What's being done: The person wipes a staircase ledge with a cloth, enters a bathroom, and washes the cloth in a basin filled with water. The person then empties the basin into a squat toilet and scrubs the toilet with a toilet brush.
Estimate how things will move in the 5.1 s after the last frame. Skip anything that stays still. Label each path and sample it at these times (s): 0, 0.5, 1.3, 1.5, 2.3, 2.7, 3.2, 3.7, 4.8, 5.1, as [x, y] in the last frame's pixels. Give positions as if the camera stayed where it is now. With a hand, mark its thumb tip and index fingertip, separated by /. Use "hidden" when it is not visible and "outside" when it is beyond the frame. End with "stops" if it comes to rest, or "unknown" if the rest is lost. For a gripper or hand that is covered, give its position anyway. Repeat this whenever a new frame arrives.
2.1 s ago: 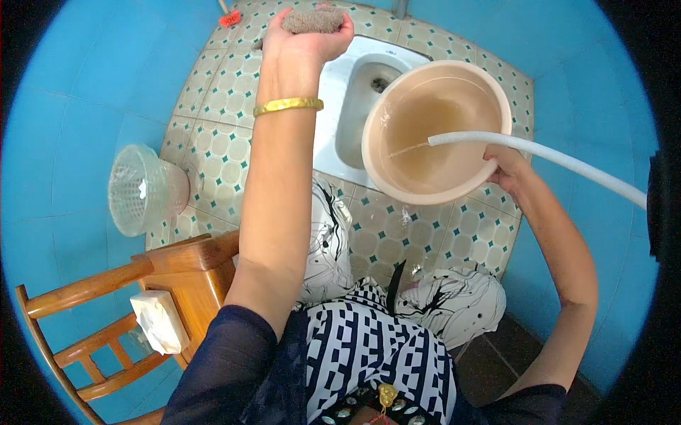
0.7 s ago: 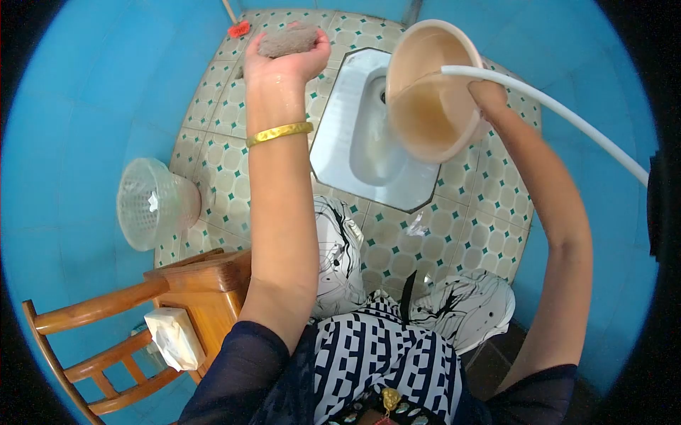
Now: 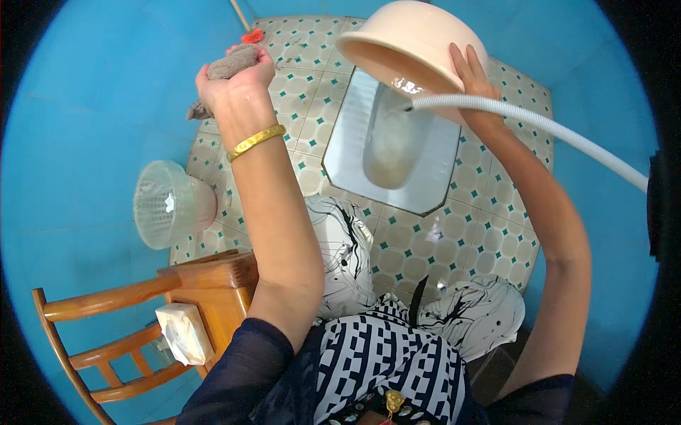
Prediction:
grey-brown cloth: [231, 64] [252, 51] [315, 33] [320, 35] [336, 47] [379, 70] [419, 76] [431, 80] [400, 54] [410, 82]
peach plastic basin: [415, 55] [482, 98] [515, 185] [518, 178] stops
left hand: [208, 69]/[221, 57] [231, 55]/[245, 44] [314, 36]/[321, 37] [322, 40]/[330, 46] [316, 35]/[335, 33] [358, 50]/[376, 51] [409, 51]/[415, 59] [419, 57]/[427, 62] [387, 39]/[398, 44] [391, 56]/[413, 67]
right hand: [463, 81]/[455, 46] [521, 129]/[527, 122] [536, 235]/[528, 234] [533, 261]/[541, 250] [607, 231]/[604, 233] unknown

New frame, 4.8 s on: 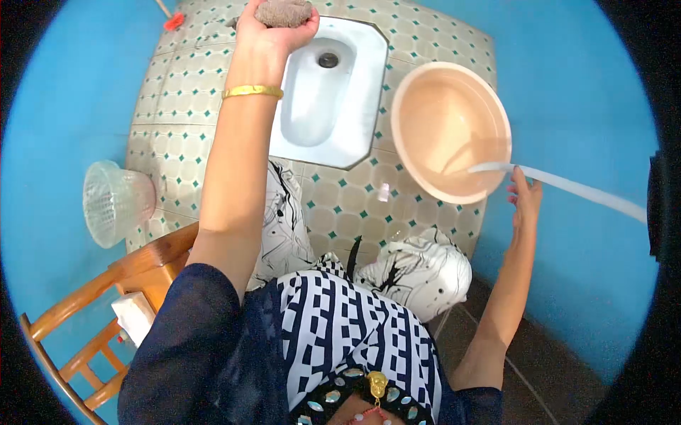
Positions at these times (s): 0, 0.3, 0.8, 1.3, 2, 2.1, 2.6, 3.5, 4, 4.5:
grey-brown cloth: [283, 13] [287, 41] [335, 77] [368, 155] [209, 330] [122, 382] hidden hidden hidden hidden
wooden chair: [122, 308] [122, 308] [122, 308] [122, 308] [122, 308] [122, 308] [122, 308] [119, 371] outside outside
left hand: [264, 1]/[280, 2] [259, 20]/[290, 24] [332, 61]/[352, 72] [373, 149]/[389, 165] [198, 347]/[240, 318] [96, 414]/[158, 367] unknown
right hand: [516, 171]/[527, 171] [473, 233]/[470, 224] [485, 260]/[482, 248] [470, 287]/[461, 273] [424, 336]/[418, 327] [426, 340]/[421, 331] unknown

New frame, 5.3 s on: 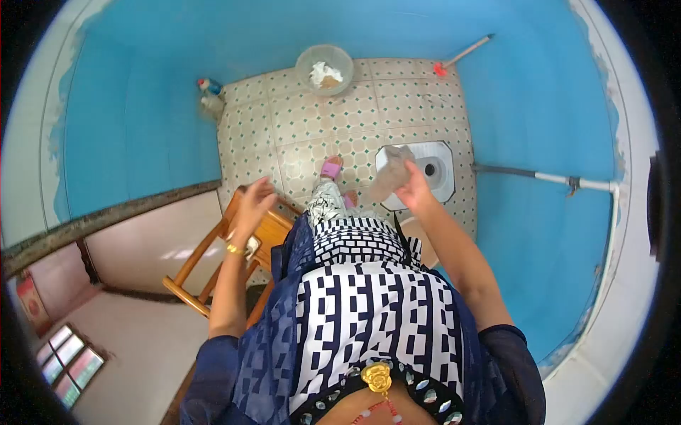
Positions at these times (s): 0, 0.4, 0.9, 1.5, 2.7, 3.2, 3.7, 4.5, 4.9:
grey-brown cloth: [392, 173] [405, 156] [351, 50] outside hidden hidden hidden hidden hidden
small piece of debris: hidden hidden hidden hidden hidden [433, 108] [426, 93] [408, 56] [418, 47]
left hand: [274, 197]/[269, 179] [410, 181]/[394, 144] [345, 31]/[341, 33] unknown
right hand: [405, 160]/[393, 158] [425, 164]/[412, 154] [425, 137]/[419, 134] [455, 131]/[455, 129] unknown

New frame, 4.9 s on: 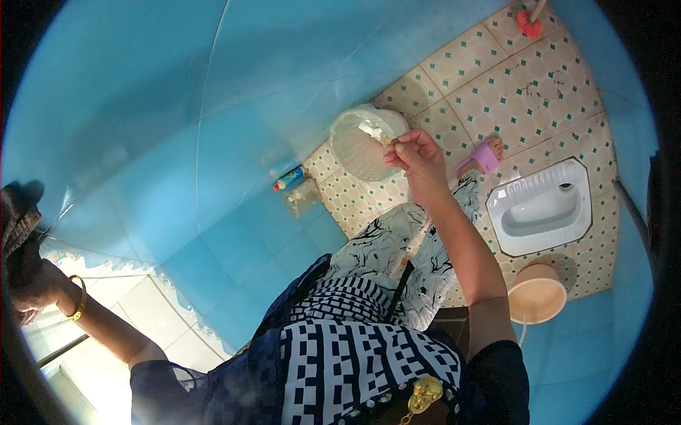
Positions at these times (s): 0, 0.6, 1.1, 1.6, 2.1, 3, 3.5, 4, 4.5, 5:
grey-brown cloth: hidden [25, 218] [24, 210] hidden hidden [52, 355] outside outside outside outside
small piece of debris: [393, 142] [367, 146] [353, 192] hidden hidden outside outside hidden hidden hidden
right hand: [400, 146]/[399, 141] [380, 154]/[372, 143] [369, 211]/[358, 187] unknown

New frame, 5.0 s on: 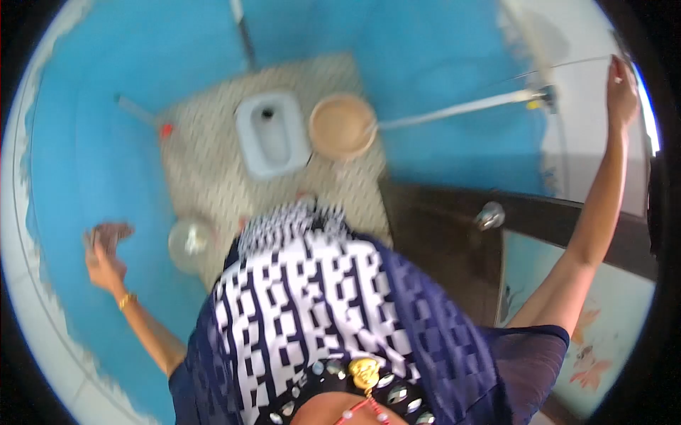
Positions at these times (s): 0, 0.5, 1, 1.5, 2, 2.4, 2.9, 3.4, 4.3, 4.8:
grey-brown cloth: [106, 239] [125, 272] [155, 303] [147, 294] [157, 303] [152, 307] [99, 297] [52, 235] [59, 238] [58, 237]
toilet brush with red head: [144, 115] [144, 115] [144, 115] [144, 115] [144, 115] [144, 115] [144, 115] [144, 115] [150, 112] [162, 107]
metal tap handle: [549, 98] [549, 98] [549, 98] [549, 98] [552, 105] [543, 104] [540, 110] [540, 110] hidden hidden
left hand: [95, 239]/[88, 234] [114, 271]/[111, 274] [141, 308]/[141, 306] [131, 300]/[134, 296] [142, 309]/[145, 305] [136, 314]/[141, 309] [102, 296]/[91, 296] [56, 239]/[42, 232] [51, 238]/[43, 249] [50, 234]/[43, 241]
right hand: [612, 62]/[613, 53] [470, 47]/[470, 41] [573, 99]/[568, 86] [557, 123]/[556, 97] [556, 110]/[557, 93] [549, 104]/[552, 92] [451, 90]/[455, 76] [169, 126]/[166, 126] [137, 106]/[135, 106] [148, 89]/[145, 89]

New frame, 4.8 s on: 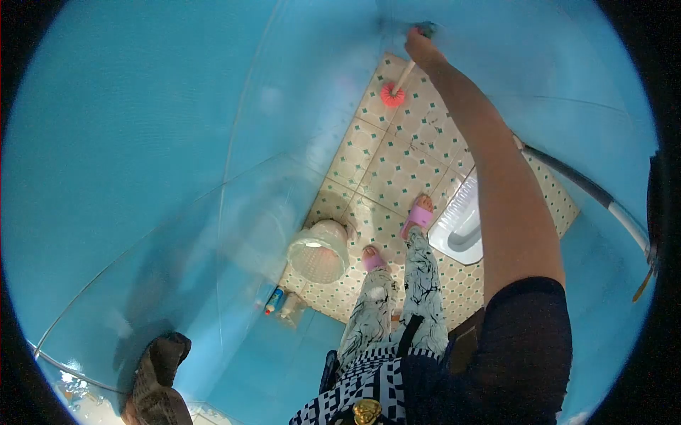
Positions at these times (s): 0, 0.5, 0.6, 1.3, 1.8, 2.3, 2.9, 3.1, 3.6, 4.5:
grey-brown cloth: [160, 382] [157, 377] [160, 383] [433, 297] [434, 281] [436, 285] [438, 292] stops
toilet brush with red head: [408, 69] [467, 220] [455, 241] [485, 217] [454, 238] [459, 235] [469, 223] [443, 267] [497, 251] [502, 245]
left hand: [153, 404]/[122, 384] [157, 409]/[127, 395] [167, 421]/[136, 413] [432, 295]/[432, 286] [436, 279]/[437, 272] [435, 281]/[438, 273] [441, 286]/[445, 283] [442, 294]/[446, 292] stops
right hand: [428, 45]/[423, 37] [469, 260]/[471, 260] [456, 279]/[459, 280] [473, 265]/[486, 253] [453, 292]/[458, 277] [455, 284]/[462, 272] [462, 271]/[470, 260] [448, 313]/[452, 300] [476, 282]/[489, 275] [487, 284]/[496, 273]

